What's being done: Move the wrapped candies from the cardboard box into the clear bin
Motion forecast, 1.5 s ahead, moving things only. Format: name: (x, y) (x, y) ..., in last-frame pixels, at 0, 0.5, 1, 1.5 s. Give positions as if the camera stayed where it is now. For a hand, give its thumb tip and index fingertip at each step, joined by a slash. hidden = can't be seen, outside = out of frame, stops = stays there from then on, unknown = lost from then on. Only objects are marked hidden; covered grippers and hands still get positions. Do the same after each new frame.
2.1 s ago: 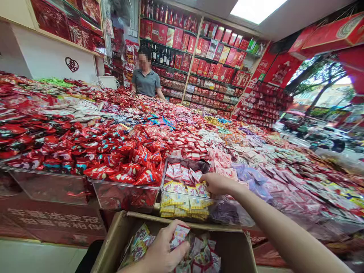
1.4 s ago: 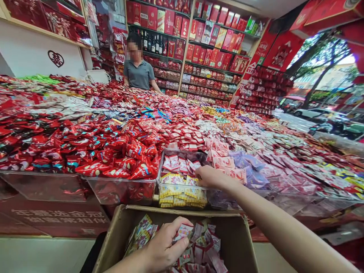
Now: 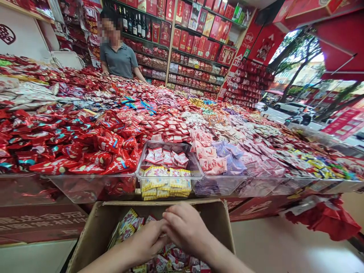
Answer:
pink and white wrapped candy: (170, 225) (173, 224) (175, 214) (174, 213)
left hand: (168, 236)/(171, 237) (174, 222)/(166, 228) (171, 213)/(169, 216) (173, 227)/(167, 228)
right hand: (168, 225)/(162, 217) (180, 213)/(177, 219) (185, 207)/(184, 215) (177, 220)/(175, 216)

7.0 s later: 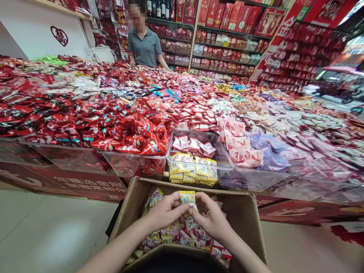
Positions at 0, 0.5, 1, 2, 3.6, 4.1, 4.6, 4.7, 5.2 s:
yellow wrapped candy: (188, 199) (195, 191) (195, 194) (177, 155) (183, 157) stops
left hand: (190, 208)/(193, 201) (190, 212)/(191, 225) unknown
right hand: (190, 210)/(190, 203) (200, 198)/(202, 191) (205, 198)/(203, 192) (174, 153)/(177, 150) (177, 215)/(177, 210) (193, 212)/(193, 204) (204, 259)/(202, 229) (193, 242)/(192, 215) (199, 223)/(202, 206)

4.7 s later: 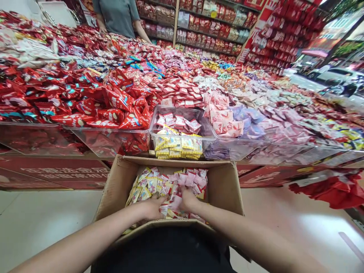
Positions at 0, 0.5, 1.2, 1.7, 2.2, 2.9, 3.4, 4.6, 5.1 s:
red-edged white wrapped candy: hidden hidden (178, 183) (176, 125) (165, 137) (159, 148) (159, 149) (160, 153) (160, 153)
left hand: (165, 216)/(168, 196) (169, 206)/(165, 193) (180, 193)/(182, 189) (177, 190)/(179, 184) (173, 196)/(177, 190) (172, 197)/(177, 192) (172, 198)/(177, 193) (172, 203)/(175, 196) (161, 214)/(163, 209)
right hand: (180, 208)/(179, 188) (185, 194)/(188, 180) (181, 173)/(183, 178) (184, 119)/(183, 120) (165, 136)/(162, 138) (159, 147)/(159, 148) (159, 150)/(160, 150) (166, 137)/(160, 133) (194, 192)/(190, 195)

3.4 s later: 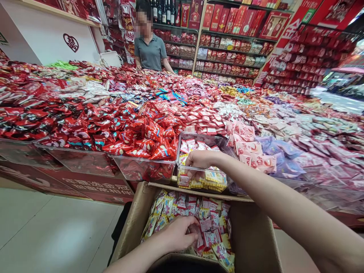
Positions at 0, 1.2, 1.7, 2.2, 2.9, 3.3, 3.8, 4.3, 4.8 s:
red-edged white wrapped candy: hidden hidden hidden hidden (203, 216) (204, 210) (222, 158) (197, 223) (217, 152)
left hand: (196, 237)/(201, 230) (196, 243)/(199, 233) (182, 252)/(183, 245) (185, 238)/(182, 234) (200, 210)/(203, 208) (197, 207)/(196, 200) (198, 214)/(198, 205) (203, 229)/(198, 240) (201, 229)/(205, 229)
right hand: (187, 181)/(186, 179) (193, 166)/(186, 160) (225, 238)/(220, 239) (213, 242)/(207, 239) (213, 208)/(208, 205) (215, 210)/(213, 211) (231, 165)/(228, 162) (205, 223)/(198, 209) (224, 152)/(224, 151)

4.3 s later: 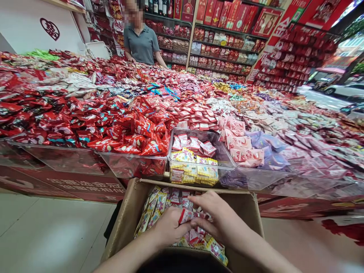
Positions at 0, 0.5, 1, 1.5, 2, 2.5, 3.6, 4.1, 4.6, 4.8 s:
red-edged white wrapped candy: (188, 218) (208, 147) (195, 166) (189, 173) (190, 173) (190, 175) stops
left hand: (194, 223)/(190, 233) (192, 223)/(196, 222) (190, 223)/(195, 222) (189, 222)/(194, 222) (189, 223)/(194, 222) (189, 225)/(193, 224) (188, 229)/(193, 228) (187, 230)/(192, 229) unknown
right hand: (196, 217)/(189, 203) (214, 147)/(215, 146) (201, 162)/(200, 163) (195, 171)/(195, 171) (199, 167)/(197, 168) (194, 177)/(192, 174) (195, 172)/(194, 172) (185, 161)/(183, 154) (179, 162)/(176, 154) (176, 161)/(173, 151)

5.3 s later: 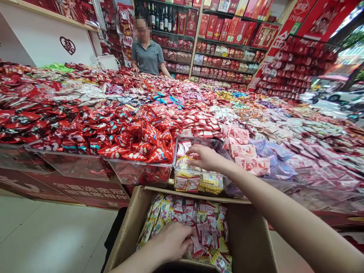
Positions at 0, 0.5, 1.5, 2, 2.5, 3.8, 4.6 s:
red-edged white wrapped candy: hidden hidden (190, 217) (223, 200) (212, 174) (206, 181) (204, 182)
left hand: (190, 240)/(192, 238) (177, 228)/(177, 225) (198, 222)/(193, 205) (196, 219)/(195, 207) (193, 215)/(194, 214) (192, 221)/(195, 222) (191, 225)/(195, 225)
right hand: (189, 161)/(186, 155) (203, 221)/(197, 216) (199, 216)/(196, 207) (228, 194)/(225, 191) (219, 169)/(217, 168) (207, 185)/(206, 181) (198, 181)/(200, 178)

